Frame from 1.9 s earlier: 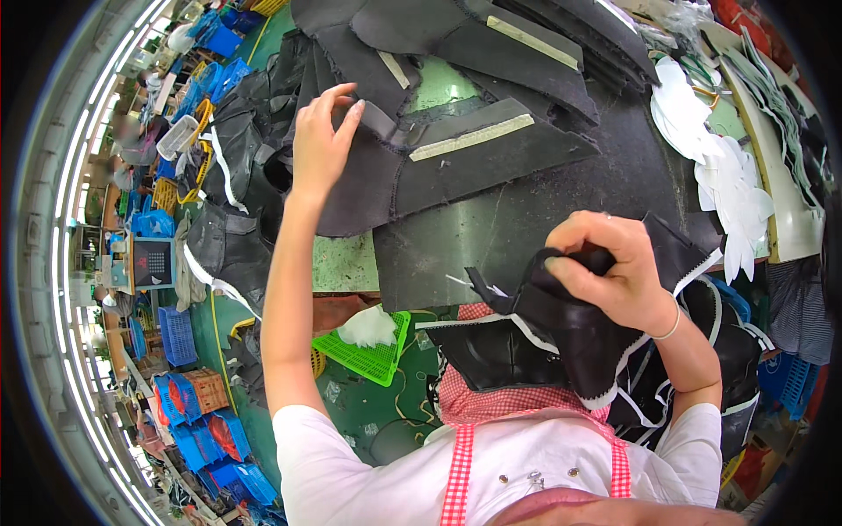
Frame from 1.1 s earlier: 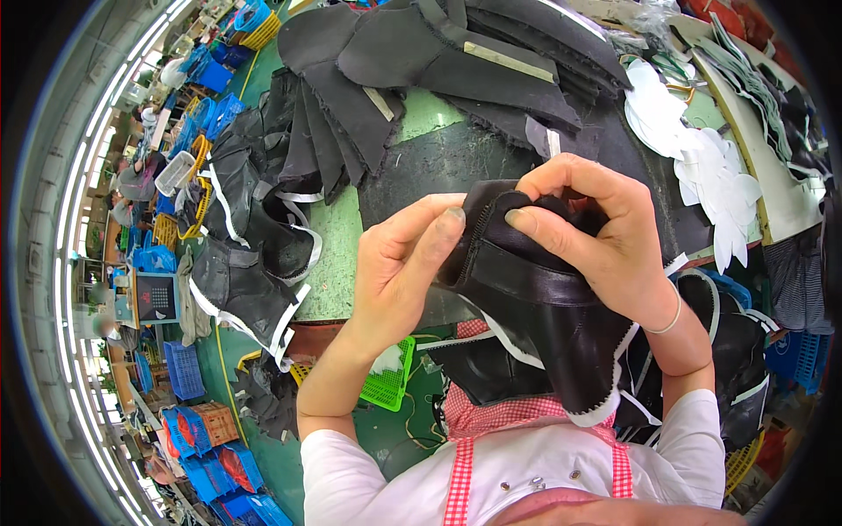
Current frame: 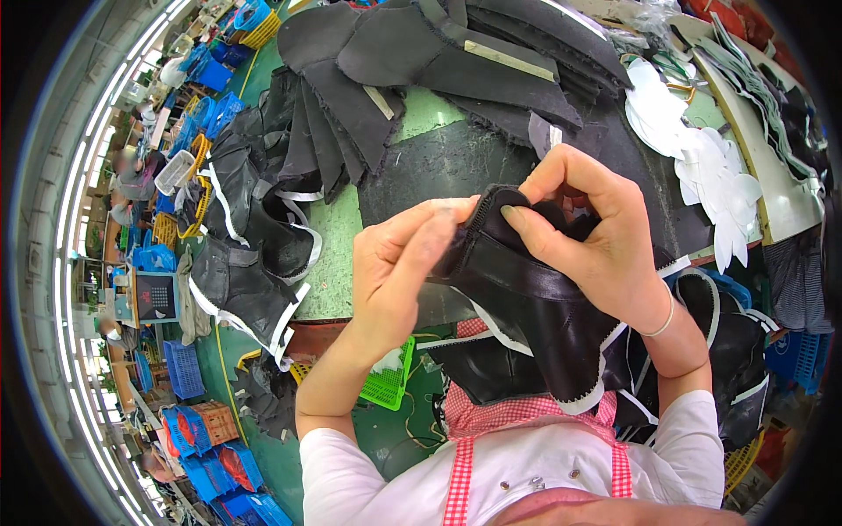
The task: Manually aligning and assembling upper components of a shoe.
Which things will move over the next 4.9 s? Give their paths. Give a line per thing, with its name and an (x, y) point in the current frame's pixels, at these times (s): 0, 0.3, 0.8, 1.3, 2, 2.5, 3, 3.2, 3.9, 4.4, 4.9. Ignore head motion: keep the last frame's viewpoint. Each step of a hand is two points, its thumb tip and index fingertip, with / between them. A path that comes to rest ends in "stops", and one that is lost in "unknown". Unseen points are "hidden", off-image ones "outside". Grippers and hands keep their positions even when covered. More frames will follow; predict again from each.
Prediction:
black leather boot upper with white trim: (546, 300) (536, 300) (527, 313) (502, 339) (520, 362) (522, 372) (528, 369) (535, 365) (543, 363) (537, 360) (549, 346)
dark fur-backed boot lining: (467, 224) (510, 214) (490, 228) (438, 274) (553, 303) (543, 310) (566, 301) (552, 307) (561, 303) (574, 284) (580, 275)
left hand: (468, 230)/(484, 200) (463, 249)/(465, 220) (434, 253)/(424, 236) (456, 291)/(436, 282) (465, 334)/(456, 294) (479, 344)/(470, 318) (474, 362)/(508, 325) (480, 345)/(493, 317) (497, 339)/(490, 320) (534, 322)/(521, 308) (532, 323)/(533, 299)
right hand: (518, 221)/(535, 213) (534, 231)/(569, 214) (538, 261)/(577, 253) (563, 309)/(583, 280) (574, 333)/(602, 309) (570, 342)/(588, 305) (590, 330)/(613, 302) (579, 332)/(603, 306) (591, 323)/(614, 300) (606, 289)/(624, 272) (608, 279)/(636, 278)

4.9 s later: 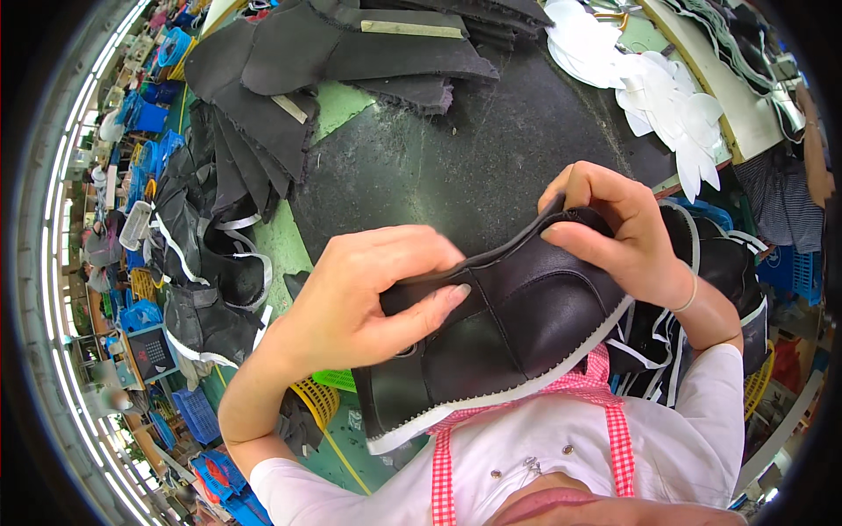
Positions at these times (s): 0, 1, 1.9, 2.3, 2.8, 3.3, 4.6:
black leather boot upper with white trim: (493, 329) (451, 34) (453, 258) (389, 195) (390, 186) (420, 278) (357, 216)
dark fur-backed boot lining: (513, 245) hidden (471, 177) (443, 183) (460, 199) (436, 221) (412, 218)
left hand: (468, 308)/(464, 282) (386, 3)/(367, 22) (373, 245)/(384, 197) (449, 252)/(480, 211) (396, 276)/(422, 278) (409, 198)/(396, 179) (398, 293)/(422, 250)
right hand: (548, 241)/(584, 233) (631, 43)/(565, 6) (529, 113)/(537, 70) (509, 184)/(479, 144) (538, 233)/(530, 173) (534, 248)/(499, 207) (488, 244)/(457, 165)

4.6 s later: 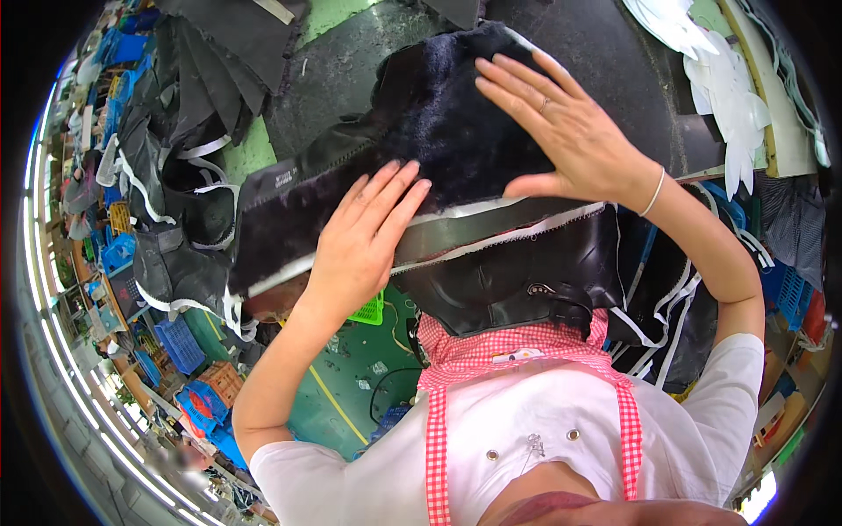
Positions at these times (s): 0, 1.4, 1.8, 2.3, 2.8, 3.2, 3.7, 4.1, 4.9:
black leather boot upper with white trim: (349, 138) (436, 170) (437, 99) (472, 147) (613, 357) (607, 403) (608, 398) (674, 89) (588, 285)
dark fur-backed boot lining: (421, 145) hidden hidden hidden hidden (457, 367) (493, 300) hidden hidden
left hand: (394, 234)/(429, 186) (255, 119)/(275, 92) (235, 124)/(220, 66) (213, 155)/(200, 75) (310, 330)/(102, 54) (377, 370)/(369, 405) (368, 270)/(309, 277) (416, 101)/(492, 89) (550, 290)/(539, 224)
right hand: (512, 190)/(490, 87) (568, 127)/(508, 107) (544, 136)/(542, 46) (573, 157)/(611, 16) (536, 238)/(595, 197) (568, 365)/(628, 333) (580, 369)/(618, 285) unknown

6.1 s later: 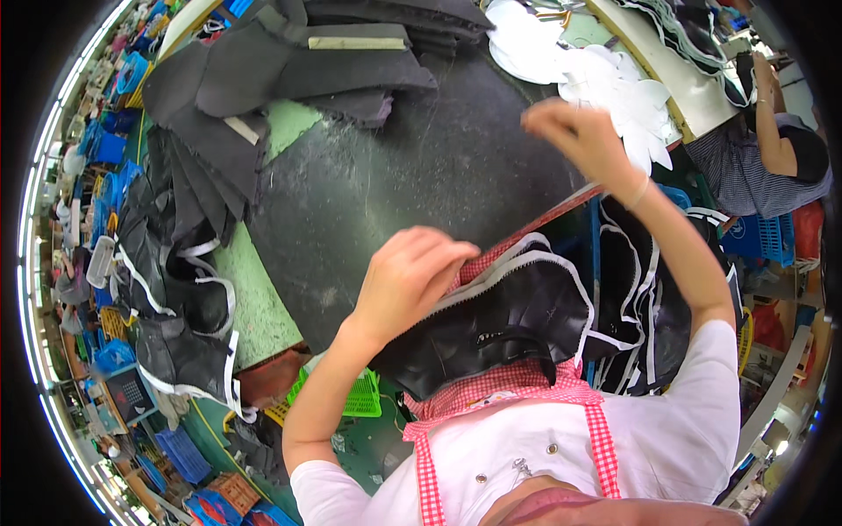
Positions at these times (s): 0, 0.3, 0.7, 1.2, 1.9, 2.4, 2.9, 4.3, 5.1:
black leather boot upper with white trim: (184, 358) (184, 358) (184, 358) (192, 357) (308, 223) (308, 234) (351, 247) (324, 216) (324, 216)
white half-moon toe stiffener: hidden hidden hidden hidden outside (351, 275) (377, 290) (422, 198) (422, 198)
white notched heel stiffener: hidden hidden hidden hidden hidden hidden hidden (596, 100) (654, 16)
left hand: (459, 264)/(470, 253) (530, 125)/(526, 100) (549, 123)/(524, 78) (160, 361)/(145, 368) (237, 223)/(234, 208) (300, 296)/(274, 279) (344, 300)/(324, 272) (593, 163)/(589, 119) (597, 179)/(601, 140)
right hand: (540, 128)/(533, 122) (505, 48)/(505, 35) unknown

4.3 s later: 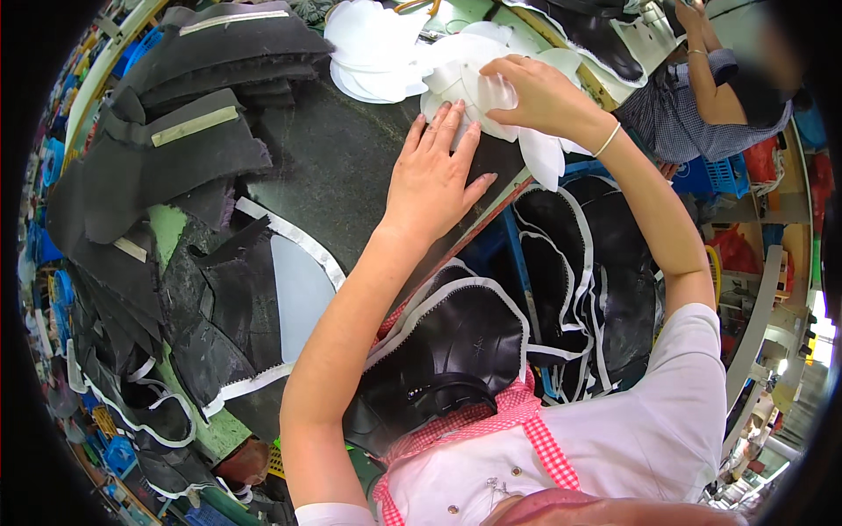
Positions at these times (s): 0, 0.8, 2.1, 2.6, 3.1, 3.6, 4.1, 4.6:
black leather boot upper with white trim: (230, 316) (230, 316) (311, 273) (312, 275) (319, 265) (319, 220) (304, 174) (336, 251)
white half-moon toe stiffener: (300, 289) (300, 289) (397, 230) (408, 254) (418, 228) (417, 218) (404, 200) (459, 219)
white notched heel stiffener: (484, 95) outside (290, 341) (286, 353) (291, 352) (211, 374) (245, 353) (278, 333)
left hand: (491, 176)/(477, 124) (488, 215)/(486, 162) (262, 366)/(269, 381) (286, 377)/(266, 353) (287, 361)/(284, 348) (209, 373)/(206, 369) (209, 345)/(202, 338) (185, 391)/(234, 326)
right hand: (496, 108)/(490, 70) (609, 10)/outside (302, 309)/(329, 302) (312, 353)/(295, 339) (312, 336)/(292, 338) (257, 359)/(234, 368) (214, 328)/(213, 326) (327, 340)/(318, 342)

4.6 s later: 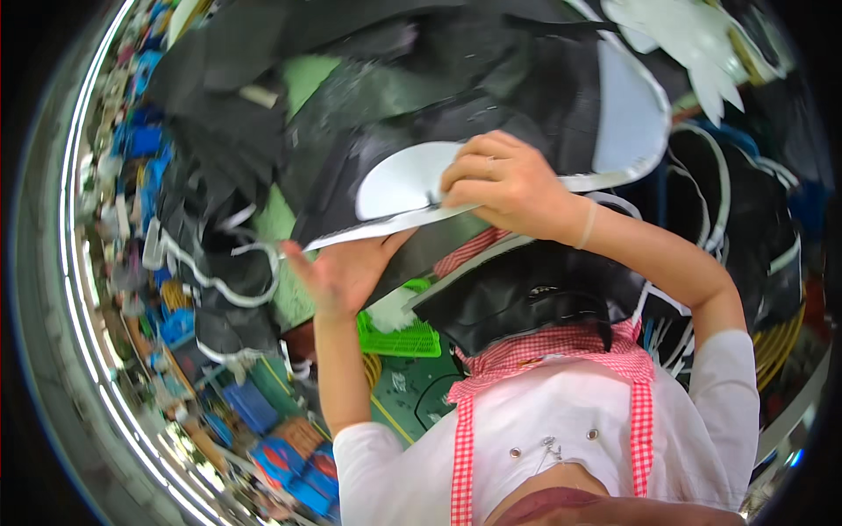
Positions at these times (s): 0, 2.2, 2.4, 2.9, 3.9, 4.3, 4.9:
black leather boot upper with white trim: (487, 125) (456, 138) (463, 134) (350, 100) (430, 187) (415, 170) (415, 170)
white half-moon toe stiffener: (626, 112) (606, 79) (608, 88) (560, 224) hidden hidden hidden
dark fur-backed boot lining: (354, 52) (354, 52) (354, 52) (354, 52) (354, 52) (354, 52) (221, 20)
left hand: (281, 231)/(360, 175) (358, 239)/(383, 225) (346, 229)/(383, 214) (297, 217)/(278, 164) (445, 146)/(444, 111) (320, 30)/outside (239, 49)/(244, 46)
right hand: (467, 202)/(460, 198) (450, 188)/(449, 178) (463, 228)/(447, 220) (400, 154)/(385, 114) (601, 290)/(611, 324) (486, 34)/(501, 63) (405, 7)/outside

